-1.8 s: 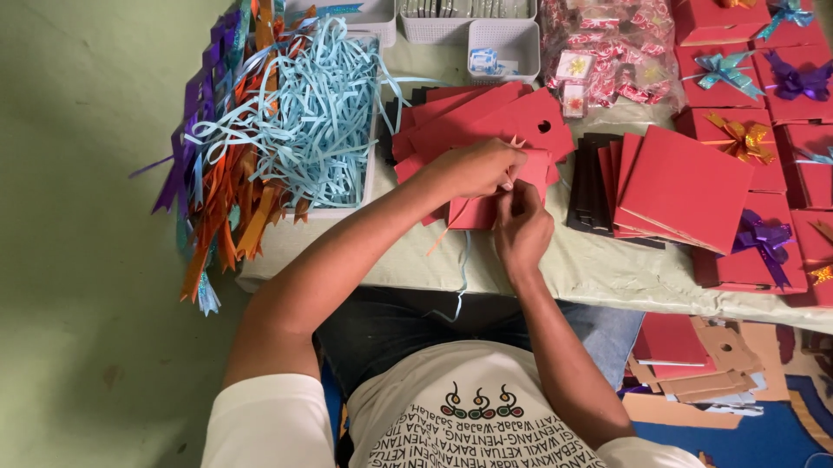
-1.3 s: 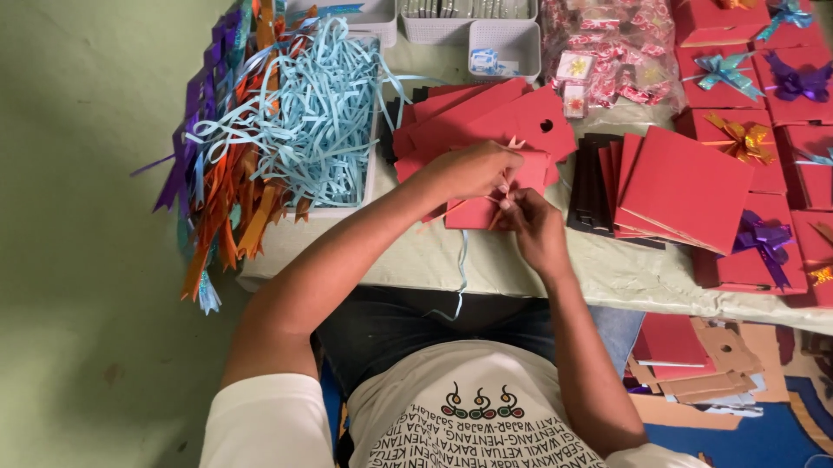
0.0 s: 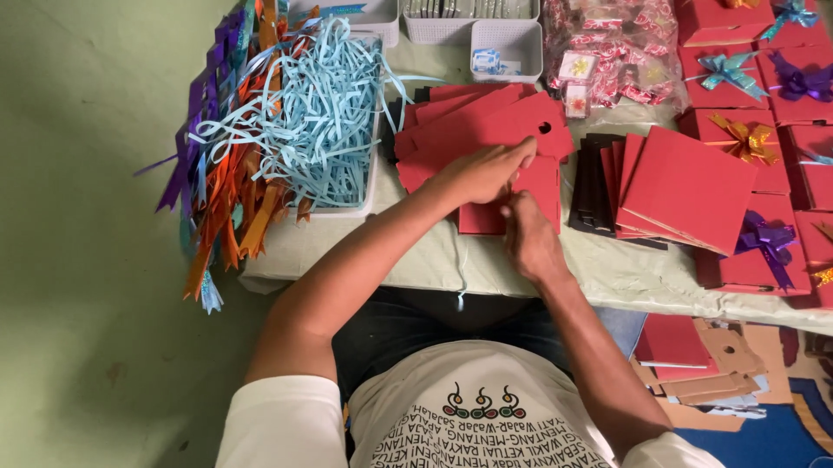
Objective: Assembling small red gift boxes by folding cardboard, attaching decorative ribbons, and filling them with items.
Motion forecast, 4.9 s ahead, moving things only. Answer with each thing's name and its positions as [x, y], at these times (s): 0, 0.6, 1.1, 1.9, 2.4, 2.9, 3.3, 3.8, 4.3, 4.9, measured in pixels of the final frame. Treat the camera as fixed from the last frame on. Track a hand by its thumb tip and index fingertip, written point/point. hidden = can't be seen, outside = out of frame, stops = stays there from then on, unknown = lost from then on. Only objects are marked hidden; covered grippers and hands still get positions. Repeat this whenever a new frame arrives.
thin orange ribbon: [510, 190] [522, 181] [524, 189] [521, 188] [519, 194] [527, 198] stops
left hand: [509, 178]/[524, 168] [516, 176]/[537, 160] [519, 178]/[527, 173] [520, 183]/[520, 175] [510, 203]/[514, 203] [528, 203]/[532, 200] [526, 202]/[533, 198] [526, 192]/[532, 192] [525, 195]/[533, 192] [519, 203]/[533, 199]
right hand: [502, 210]/[507, 212] [527, 183]/[536, 184] [533, 190]/[547, 186] [527, 198]/[541, 197] [527, 201]/[538, 198] [530, 206]/[537, 200] [531, 207]/[536, 200] [530, 204]/[537, 200] [525, 211]/[538, 204] [532, 210]/[546, 199]

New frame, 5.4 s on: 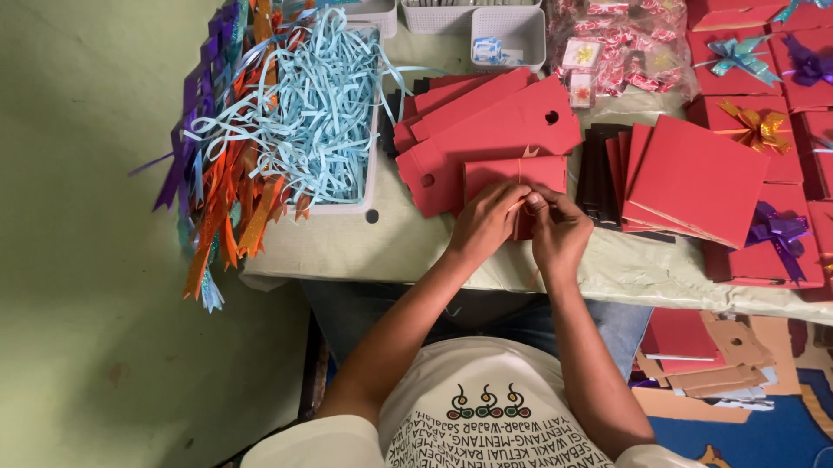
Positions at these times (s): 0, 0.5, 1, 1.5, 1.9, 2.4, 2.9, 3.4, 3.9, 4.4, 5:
left hand: [523, 200]/[531, 193] [522, 204]/[524, 190] [528, 212]/[519, 190] [524, 202]/[520, 191] [522, 206]/[523, 190] [524, 196]/[520, 187] [525, 188]/[525, 186] [525, 190]/[523, 197] [522, 189]/[526, 189] [523, 187]/[514, 182] [524, 191]/[520, 182]
right hand: [531, 194]/[533, 188] [533, 192]/[532, 188] [533, 190]/[534, 189] [535, 192]/[535, 193] [533, 193]/[534, 193] [532, 210]/[550, 199] [521, 224]/[519, 214] [523, 223]/[524, 223] [530, 199]/[527, 198] [531, 191]/[532, 186] [529, 194]/[531, 186]

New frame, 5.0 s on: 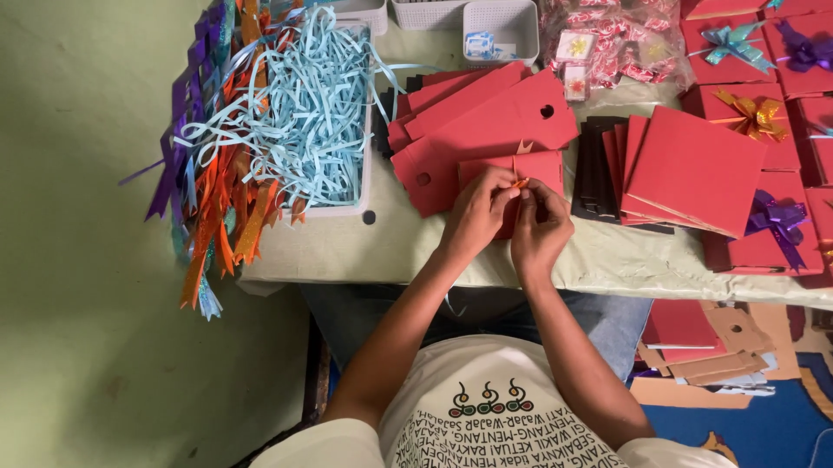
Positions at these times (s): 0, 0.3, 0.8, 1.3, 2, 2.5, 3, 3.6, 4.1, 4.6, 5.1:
left hand: [522, 189]/[518, 180] [517, 189]/[522, 186] [527, 195]/[528, 193] [523, 203]/[520, 195] [521, 199]/[524, 198] [519, 195]/[525, 191] stops
right hand: [527, 192]/[529, 184] [526, 190]/[530, 181] [531, 193]/[553, 184] [530, 199]/[547, 182] [530, 200]/[522, 192] [533, 200]/[525, 190] [538, 198]/[532, 198] [531, 197]/[531, 197] [531, 198]/[531, 198] [529, 194]/[530, 194] [534, 196]/[533, 191]

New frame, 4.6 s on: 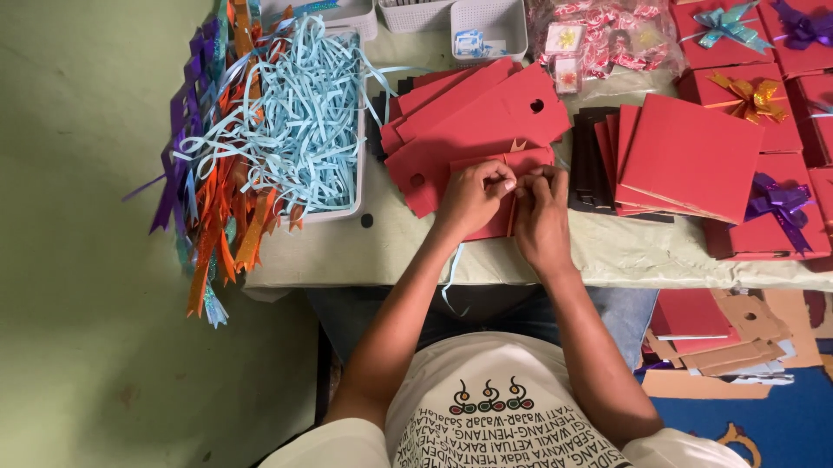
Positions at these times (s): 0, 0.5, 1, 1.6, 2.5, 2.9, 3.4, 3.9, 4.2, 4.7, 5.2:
left hand: [511, 185]/[515, 181] [515, 185]/[517, 182] [516, 183]/[519, 181] [518, 185]/[518, 183] [517, 183]/[517, 183] [518, 186]/[517, 181] [514, 185]/[514, 180] [517, 185]/[517, 180] [517, 183]/[517, 180] [520, 183]/[520, 177] [510, 174]/[509, 154]

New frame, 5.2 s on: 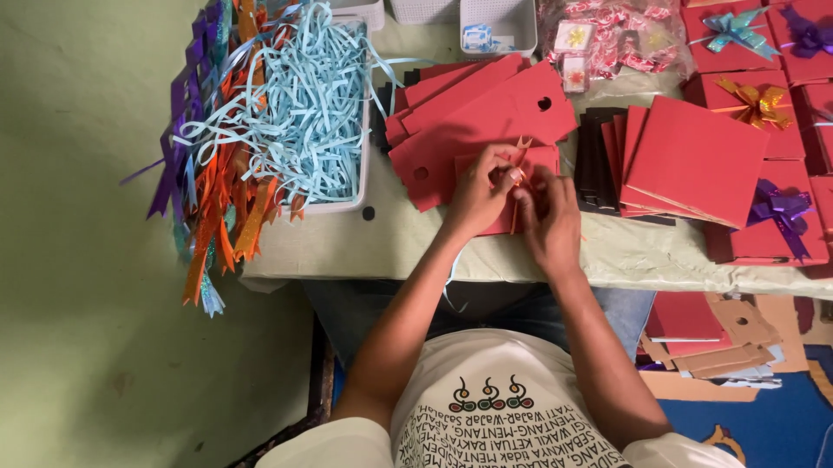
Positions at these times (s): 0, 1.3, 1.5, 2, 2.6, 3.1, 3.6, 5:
small red gift box: [508, 190] [502, 193] [501, 193] [501, 194] [499, 195] [494, 198] stops
thin orange ribbon: [519, 177] [506, 175] [505, 174] [504, 176] [497, 182] [496, 190] [494, 200] [489, 196]
left hand: [518, 171]/[517, 150] [502, 165]/[499, 156] [502, 165]/[498, 158] [508, 163]/[496, 153] [496, 162]/[483, 150] [483, 184]/[477, 148] [463, 187]/[461, 168] [466, 175]/[455, 150]
right hand: [516, 191]/[534, 175] [525, 233]/[528, 240] [519, 243]/[523, 254] [515, 213]/[519, 223] [509, 191]/[527, 193] [504, 197]/[526, 192] [510, 205]/[527, 194] [497, 200]/[520, 195]

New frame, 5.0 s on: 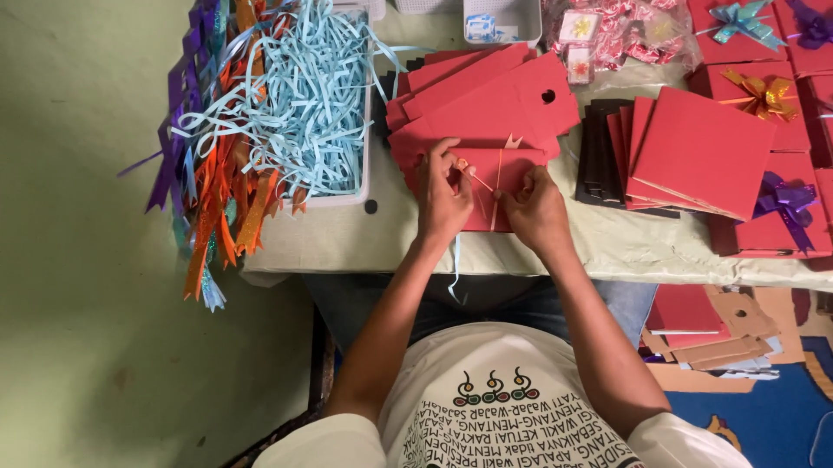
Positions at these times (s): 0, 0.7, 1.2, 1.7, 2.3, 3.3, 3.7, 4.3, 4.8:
left hand: [472, 169]/[461, 144] [488, 177]/[508, 155] [482, 204]/[484, 199] [491, 189]/[505, 186] [499, 191]/[482, 185] [500, 198]/[481, 201] stops
right hand: [503, 195]/[526, 190] [501, 197]/[520, 192] [502, 196]/[520, 191] [508, 199]/[521, 194] [508, 197]/[522, 193] [530, 212]/[540, 206] [519, 228]/[528, 229] [516, 190]/[516, 185] [513, 194]/[514, 190]

